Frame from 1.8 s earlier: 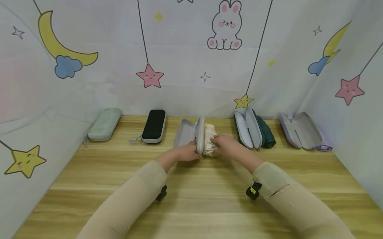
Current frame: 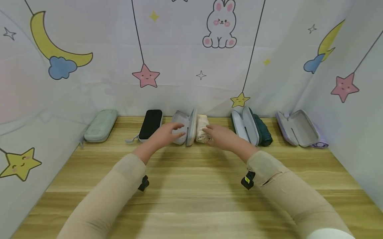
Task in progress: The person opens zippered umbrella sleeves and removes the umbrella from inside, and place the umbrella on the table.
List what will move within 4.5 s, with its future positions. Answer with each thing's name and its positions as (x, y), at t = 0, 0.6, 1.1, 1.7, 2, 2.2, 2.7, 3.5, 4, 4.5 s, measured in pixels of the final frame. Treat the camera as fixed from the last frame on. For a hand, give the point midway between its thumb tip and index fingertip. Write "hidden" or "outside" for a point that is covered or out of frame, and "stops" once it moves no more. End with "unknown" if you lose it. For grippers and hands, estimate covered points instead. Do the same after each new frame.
black zippered umbrella case: (151, 125) (151, 125) (152, 126) (152, 126) (152, 127) (149, 129) (145, 137) (143, 151) (150, 161) (161, 164)
left hand: (182, 129) (146, 126) (147, 131) (149, 125) (147, 128) (146, 131) (140, 139) (138, 151) (145, 160) (157, 162)
right hand: (201, 136) (194, 146) (186, 154) (180, 155) (179, 156) (178, 155) (173, 153) (166, 149) (160, 154) (169, 158)

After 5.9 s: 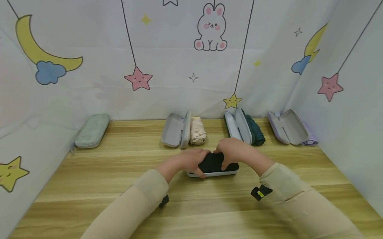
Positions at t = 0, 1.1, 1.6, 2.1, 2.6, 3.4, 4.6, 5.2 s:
black zippered umbrella case: (213, 165) (217, 164) (216, 167) (223, 166) (227, 164) (219, 166) (211, 164) (211, 162)
left hand: (205, 163) (191, 155) (189, 159) (191, 159) (194, 158) (195, 163) (197, 190) (197, 149)
right hand: (214, 161) (219, 161) (219, 163) (226, 163) (222, 161) (211, 160) (206, 156) (199, 184)

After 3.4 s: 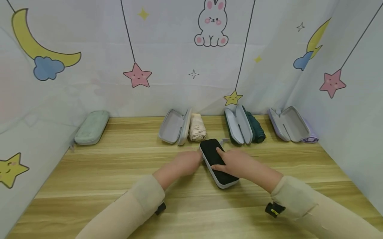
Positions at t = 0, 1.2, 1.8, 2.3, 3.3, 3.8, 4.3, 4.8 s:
black zippered umbrella case: (219, 163) (211, 161) (210, 159) (211, 161) (211, 163) (211, 165) (208, 166) (206, 171)
left hand: (194, 160) (197, 187) (197, 147) (211, 140) (213, 142) (214, 143) (211, 146) (209, 148)
right hand: (210, 157) (206, 153) (199, 182) (200, 183) (202, 192) (202, 194) (215, 193) (223, 184)

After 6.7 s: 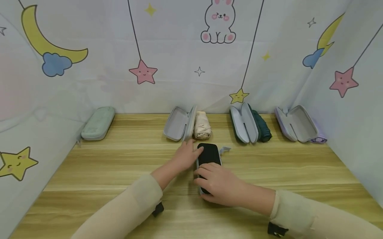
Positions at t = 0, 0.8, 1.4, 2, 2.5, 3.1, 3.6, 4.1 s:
black zippered umbrella case: (210, 170) (216, 169) (218, 169) (220, 169) (218, 167) (207, 169) (201, 168) (198, 167)
black folded umbrella: hidden (208, 170) (209, 170) (209, 170) (208, 167) (212, 156) (233, 149) (234, 158)
left hand: (197, 144) (194, 153) (193, 160) (192, 177) (195, 174) (187, 169) (178, 170) (175, 165)
right hand: (194, 188) (212, 167) (201, 156) (200, 154) (198, 151) (203, 137) (223, 132) (224, 142)

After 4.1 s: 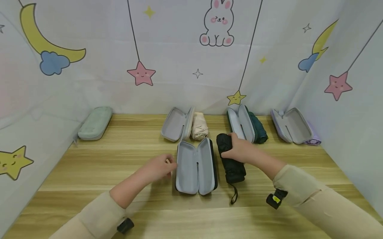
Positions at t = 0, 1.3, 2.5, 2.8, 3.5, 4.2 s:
black zippered umbrella case: (196, 167) (193, 164) (173, 166) (162, 167) (144, 163) (124, 155)
black folded umbrella: (231, 159) (219, 166) (197, 168) (187, 168) (170, 164) (149, 156)
left hand: (173, 165) (201, 181) (178, 187) (168, 188) (150, 184) (131, 175)
right hand: (221, 143) (219, 166) (196, 171) (187, 172) (168, 168) (148, 161)

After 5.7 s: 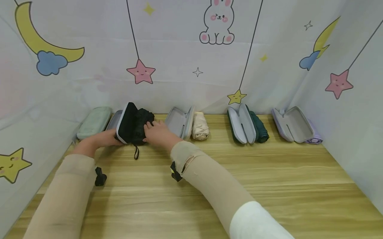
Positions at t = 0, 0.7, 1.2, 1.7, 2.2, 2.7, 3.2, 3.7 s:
mint green umbrella case: (95, 123) (95, 123) (95, 123) (95, 124) (95, 125) (92, 134) (90, 141) (87, 150)
left hand: (124, 139) (126, 133) (105, 119) (95, 124) (94, 128) (91, 136) (87, 145) (84, 154)
right hand: (142, 133) (144, 130) (148, 133) (164, 149) (178, 163) (177, 163) (171, 163) (170, 165)

